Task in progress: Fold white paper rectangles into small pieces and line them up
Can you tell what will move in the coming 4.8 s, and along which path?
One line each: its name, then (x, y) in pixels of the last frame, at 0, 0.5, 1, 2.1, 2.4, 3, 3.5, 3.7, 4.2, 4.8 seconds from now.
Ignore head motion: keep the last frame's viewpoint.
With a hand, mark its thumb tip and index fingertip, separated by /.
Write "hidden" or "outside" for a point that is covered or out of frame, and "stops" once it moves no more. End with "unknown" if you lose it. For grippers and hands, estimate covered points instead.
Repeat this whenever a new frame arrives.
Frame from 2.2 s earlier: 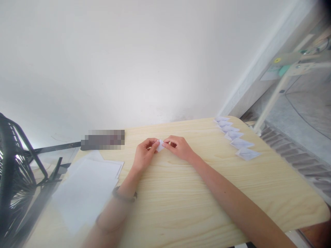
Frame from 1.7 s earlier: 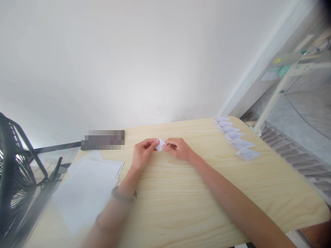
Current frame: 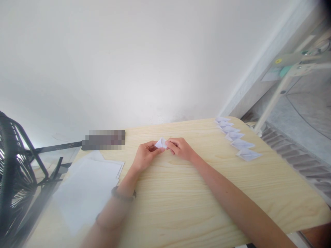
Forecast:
left hand: (164, 149)/(165, 146) (162, 145)/(164, 152) (160, 143)/(163, 147) (162, 145)/(164, 145) (164, 146)/(165, 147) (162, 148)/(162, 144) (161, 145)/(162, 143) (162, 146)/(163, 146) (162, 144)/(162, 144) (153, 138)/(154, 140)
right hand: (167, 143)/(171, 152) (169, 142)/(170, 150) (166, 145)/(169, 151) (167, 143)/(166, 145) (167, 142)/(166, 146) (168, 141)/(166, 140) (166, 143)/(165, 142) (166, 143)/(165, 145) (167, 142)/(166, 146) (173, 135)/(170, 137)

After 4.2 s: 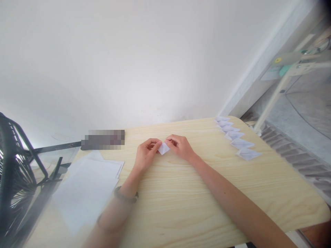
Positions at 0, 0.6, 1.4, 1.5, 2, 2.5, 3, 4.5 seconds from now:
small folded white paper: (163, 148) (163, 139) (163, 139) (163, 139) (163, 141) (162, 143) stops
left hand: (161, 144)/(162, 144) (153, 138)/(154, 140) (161, 147)/(161, 145) (160, 146)/(159, 144) stops
right hand: (167, 142)/(166, 145) (173, 134)/(170, 136) (173, 136)/(170, 137) (173, 135)/(170, 136) (166, 149)/(164, 140) (165, 146)/(163, 146) (165, 144)/(166, 143) (165, 145)/(161, 143)

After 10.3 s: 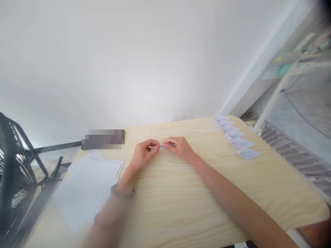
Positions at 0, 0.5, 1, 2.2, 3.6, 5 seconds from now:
small folded white paper: (161, 146) (161, 147) (159, 145) (162, 139) (161, 143) (161, 144)
left hand: (159, 147)/(160, 146) (159, 146)/(160, 146) (162, 148)/(160, 145) (155, 140)/(159, 141) (158, 143)/(157, 143) (160, 147)/(160, 144)
right hand: (164, 145)/(162, 146) (164, 145)/(162, 145) (166, 142)/(164, 144) (169, 139)/(166, 135) (166, 144)/(165, 141) (168, 139)/(165, 144)

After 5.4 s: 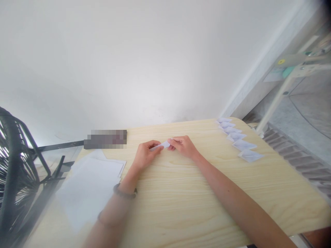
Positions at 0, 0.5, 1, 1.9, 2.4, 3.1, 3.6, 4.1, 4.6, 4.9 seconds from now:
right hand: (170, 141)/(169, 148) (169, 145)/(167, 145) (170, 142)/(168, 141) (171, 143)/(171, 142) (169, 144)/(170, 144) (168, 144)/(169, 151) (169, 142)/(166, 141) (172, 143)/(166, 142) (171, 143)/(167, 142) (169, 147)/(165, 145)

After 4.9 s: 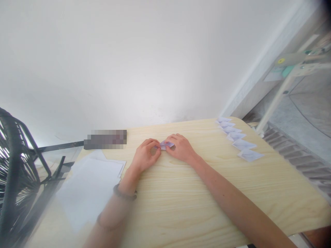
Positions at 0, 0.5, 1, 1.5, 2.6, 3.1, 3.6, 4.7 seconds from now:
left hand: (158, 150)/(162, 149) (161, 148)/(161, 145) (161, 148)/(160, 147) (161, 149)/(161, 146) (163, 149)/(162, 146) (162, 149)/(162, 147) (157, 144)/(156, 138) (152, 144)/(153, 140)

